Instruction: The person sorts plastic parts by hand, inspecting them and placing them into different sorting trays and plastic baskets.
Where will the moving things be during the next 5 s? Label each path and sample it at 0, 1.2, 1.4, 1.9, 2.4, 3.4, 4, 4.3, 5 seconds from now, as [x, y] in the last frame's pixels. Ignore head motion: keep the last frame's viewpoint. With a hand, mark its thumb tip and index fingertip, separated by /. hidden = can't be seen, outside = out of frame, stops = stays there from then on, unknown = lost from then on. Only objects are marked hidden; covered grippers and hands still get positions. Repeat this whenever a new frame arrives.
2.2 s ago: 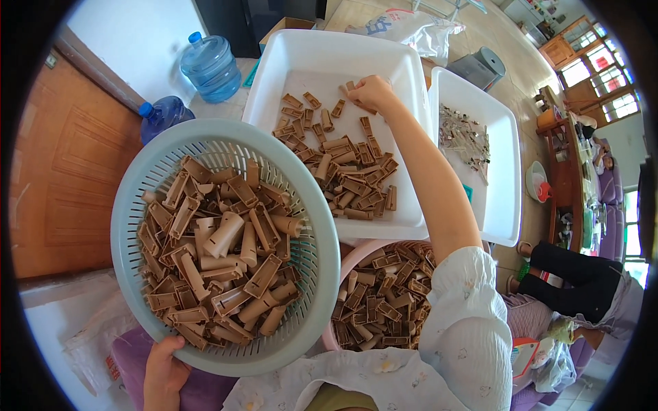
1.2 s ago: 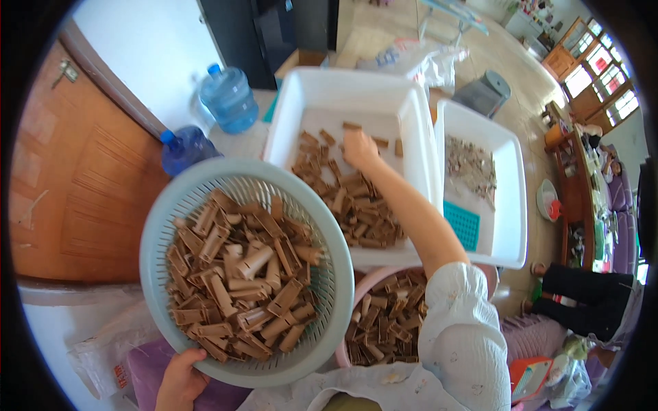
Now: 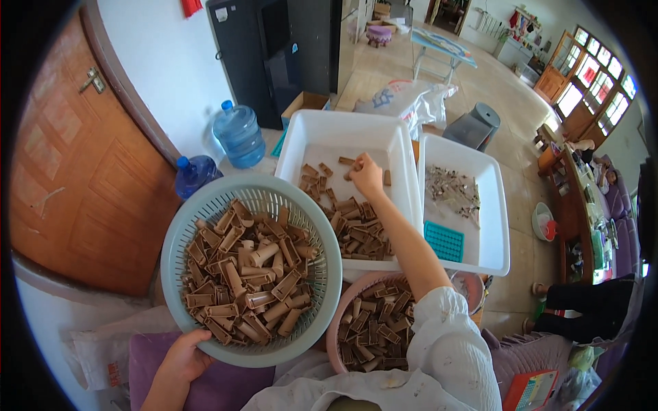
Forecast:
handful of brown plastic shells: [355, 170] [412, 299] [419, 335] [392, 356] [396, 356] [441, 356] hidden hidden hidden
few brown plastic shells: hidden hidden hidden hidden hidden hidden hidden [354, 223] [365, 209]
left hand: [207, 333]/[213, 326] [201, 331]/[209, 322] [199, 326]/[206, 319] [195, 324]/[203, 319] [197, 324]/[205, 318] [195, 328]/[203, 321] [197, 331]/[206, 322] stops
right hand: [353, 170]/[358, 163] [416, 287]/[400, 282] [425, 323]/[414, 320] [399, 352]/[392, 341] [407, 356]/[385, 334] [436, 364]/[441, 337] [355, 239]/[362, 228] [361, 234]/[364, 228] [363, 222]/[363, 210]

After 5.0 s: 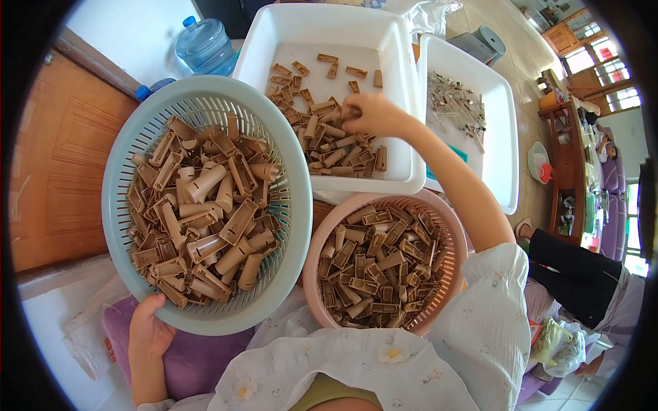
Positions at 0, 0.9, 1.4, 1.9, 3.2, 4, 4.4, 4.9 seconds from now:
few brown plastic shells: [351, 113] [235, 220] hidden hidden hidden hidden hidden hidden
right hand: [348, 128]/[348, 114] [264, 83]/[236, 70] [366, 129]/[354, 116] [371, 107]/[360, 100] [426, 222]/[401, 196] [377, 108]/[372, 107] [375, 120]/[373, 115] [359, 97]/[354, 84]

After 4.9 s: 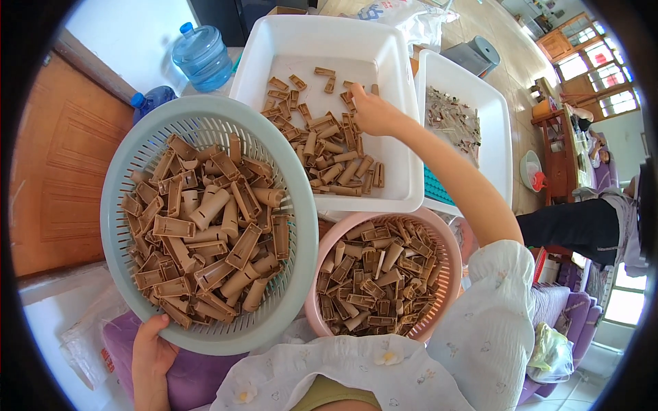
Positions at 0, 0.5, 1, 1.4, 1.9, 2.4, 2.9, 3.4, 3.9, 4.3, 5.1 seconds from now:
few brown plastic shells: hidden hidden [354, 130] [359, 86] hidden hidden hidden hidden hidden hidden hidden
right hand: [360, 112]/[354, 98] [337, 147]/[340, 124] [357, 148]/[370, 136] [354, 101]/[362, 102] [172, 144]/[190, 93] [351, 123]/[352, 119] [361, 114]/[363, 100] [375, 104]/[375, 109] [386, 208]/[364, 182] [357, 110]/[348, 104] [349, 94]/[345, 73]

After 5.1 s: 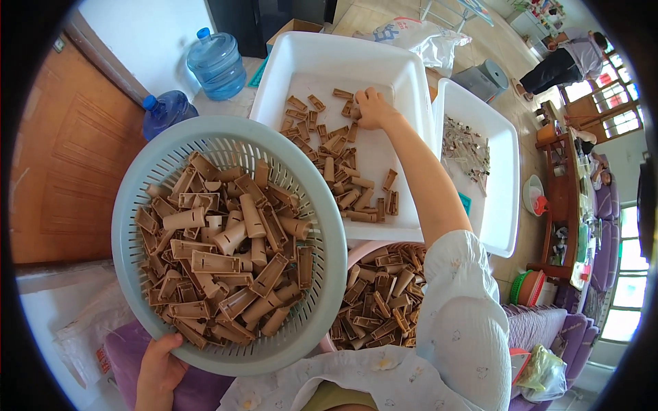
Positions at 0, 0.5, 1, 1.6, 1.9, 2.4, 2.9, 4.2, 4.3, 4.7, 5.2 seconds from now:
brown plastic shell: [342, 95] [342, 95] [342, 95] [342, 95] [342, 95] [342, 95] [342, 95] [338, 70] [362, 114] hidden hidden
brown plastic shell: [360, 105] [374, 128] [407, 191] hidden hidden hidden hidden hidden hidden hidden hidden
brown plastic shell: hidden hidden hidden [388, 166] [382, 151] stops
right hand: [365, 116]/[362, 95] [351, 117]/[336, 107] [430, 207]/[394, 194] [383, 140]/[367, 141] [375, 141]/[386, 141] [383, 105]/[384, 106] [347, 115]/[339, 109] [333, 89]/[339, 83] [372, 146]/[361, 133] [344, 179]/[333, 149] [315, 129]/[307, 114]

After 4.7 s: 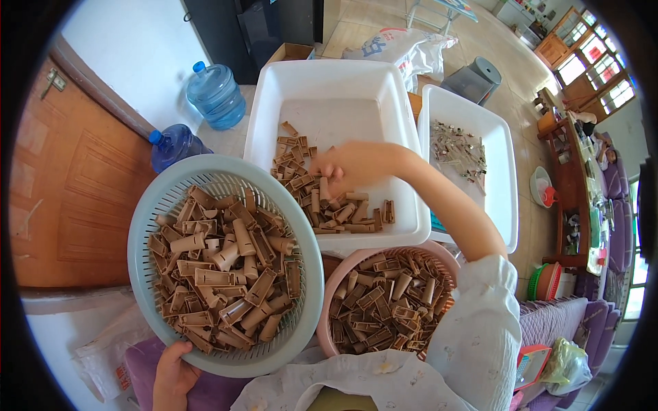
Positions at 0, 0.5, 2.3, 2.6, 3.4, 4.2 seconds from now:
right hand: [329, 198]/[318, 172] [307, 152]/[297, 139] [288, 160]/[283, 154] [289, 142]/[287, 129] [352, 217]/[331, 204] [313, 122]/[304, 122]

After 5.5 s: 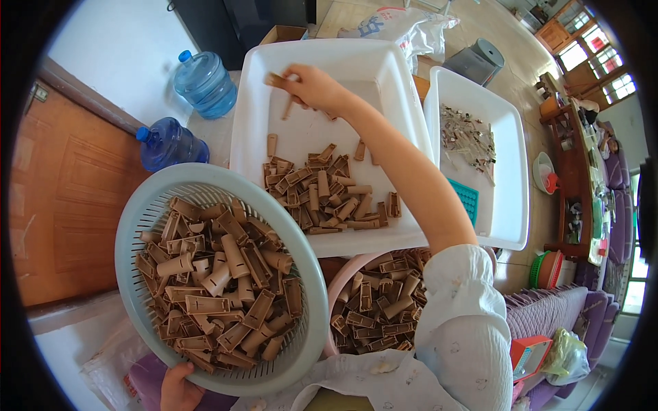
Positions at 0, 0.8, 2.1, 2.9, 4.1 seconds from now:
brown plastic shell: [380, 153] [380, 153] [251, 101] hidden hidden
brown plastic shell: [271, 145] [271, 145] [271, 145] hidden [350, 126]
right hand: [272, 85]/[283, 88] [276, 117]/[264, 115] [240, 128]/[233, 91] [308, 141]/[301, 139] [354, 128]/[357, 114]

